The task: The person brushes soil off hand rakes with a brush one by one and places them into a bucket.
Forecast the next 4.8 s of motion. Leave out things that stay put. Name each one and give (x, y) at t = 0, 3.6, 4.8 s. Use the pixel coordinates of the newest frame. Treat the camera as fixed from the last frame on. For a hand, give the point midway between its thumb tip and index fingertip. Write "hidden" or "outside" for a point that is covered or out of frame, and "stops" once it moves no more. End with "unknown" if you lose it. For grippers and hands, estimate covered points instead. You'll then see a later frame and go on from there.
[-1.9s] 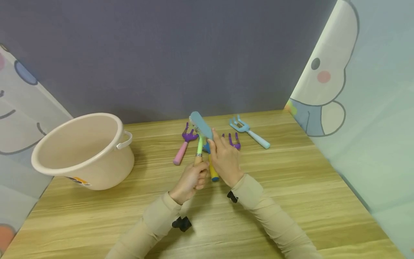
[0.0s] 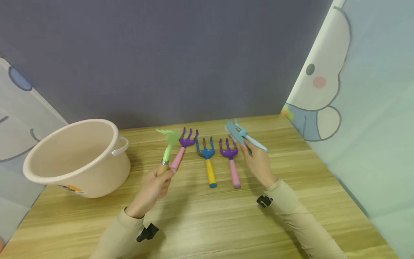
light blue cleaning brush: (238, 137) (242, 147) (240, 149)
right hand: (242, 142) (247, 153) (246, 155)

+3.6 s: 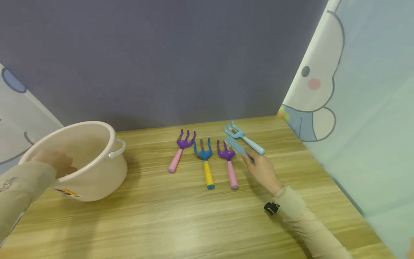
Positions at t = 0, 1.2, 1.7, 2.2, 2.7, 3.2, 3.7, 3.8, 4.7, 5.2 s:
light blue cleaning brush: (239, 148) (238, 150) (237, 151) (235, 151) (233, 152) (231, 153) (230, 154) (230, 154) (229, 156) (227, 157)
right hand: (245, 154) (244, 156) (242, 157) (241, 157) (240, 159) (237, 162) (237, 165) stops

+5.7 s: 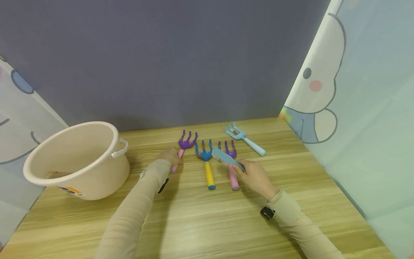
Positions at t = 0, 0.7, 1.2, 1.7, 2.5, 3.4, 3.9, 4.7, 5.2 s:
purple hand rake with pink handle: (182, 150) (179, 149) (178, 149) (178, 149) (176, 149) (183, 154) (188, 156) (196, 162) (198, 165)
left hand: (177, 162) (176, 161) (175, 158) (174, 156) (171, 160) (176, 165) (183, 167) (189, 175) (191, 176)

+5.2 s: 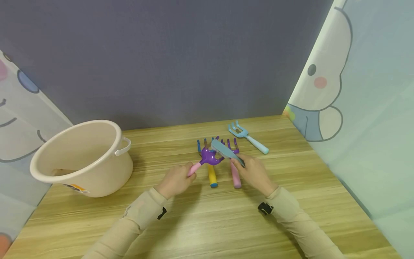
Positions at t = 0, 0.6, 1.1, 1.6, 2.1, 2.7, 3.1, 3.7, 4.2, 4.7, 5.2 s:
light blue cleaning brush: (227, 152) (226, 147) (224, 147) (214, 151) (215, 150) (217, 148) (215, 152) (210, 154) (213, 151) (216, 146) (209, 152)
right hand: (233, 161) (231, 156) (228, 159) (221, 162) (220, 162) (223, 162) (220, 164) (216, 167) (219, 164) (222, 159) (216, 162)

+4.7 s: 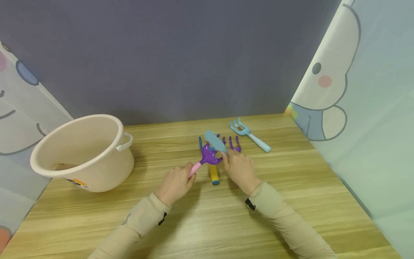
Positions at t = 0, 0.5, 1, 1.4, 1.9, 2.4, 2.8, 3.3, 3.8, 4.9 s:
light blue cleaning brush: (219, 144) (212, 150) (208, 155) (205, 157) (202, 163) (205, 156) (205, 155) (205, 154) (211, 147) (227, 137)
purple hand rake with pink handle: (200, 163) (199, 164) (198, 165) (196, 165) (193, 165) (196, 163) (196, 164) (196, 163) (195, 165) (186, 155)
left hand: (191, 178) (190, 178) (189, 178) (188, 178) (186, 176) (189, 177) (189, 178) (189, 177) (188, 179) (184, 170)
right hand: (225, 158) (219, 160) (215, 166) (213, 169) (210, 175) (212, 167) (212, 167) (212, 167) (217, 162) (232, 145)

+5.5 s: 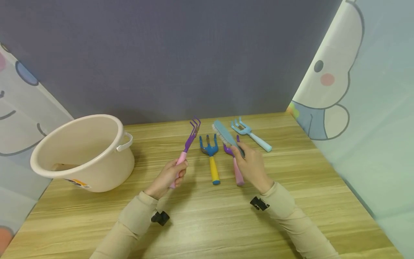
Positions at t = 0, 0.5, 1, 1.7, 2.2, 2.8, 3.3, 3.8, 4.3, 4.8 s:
light blue cleaning brush: (228, 137) (229, 137) (227, 134) (218, 131) (212, 138) (207, 146) (219, 129) (214, 134) (210, 139) (205, 147)
purple hand rake with pink handle: (185, 153) (187, 154) (192, 160) (197, 163) (197, 162) stops
left hand: (185, 167) (185, 166) (187, 171) (189, 175) (190, 174) stops
right hand: (233, 147) (233, 148) (233, 144) (225, 142) (219, 151) (216, 158) (225, 140) (221, 145) (218, 150) (215, 159)

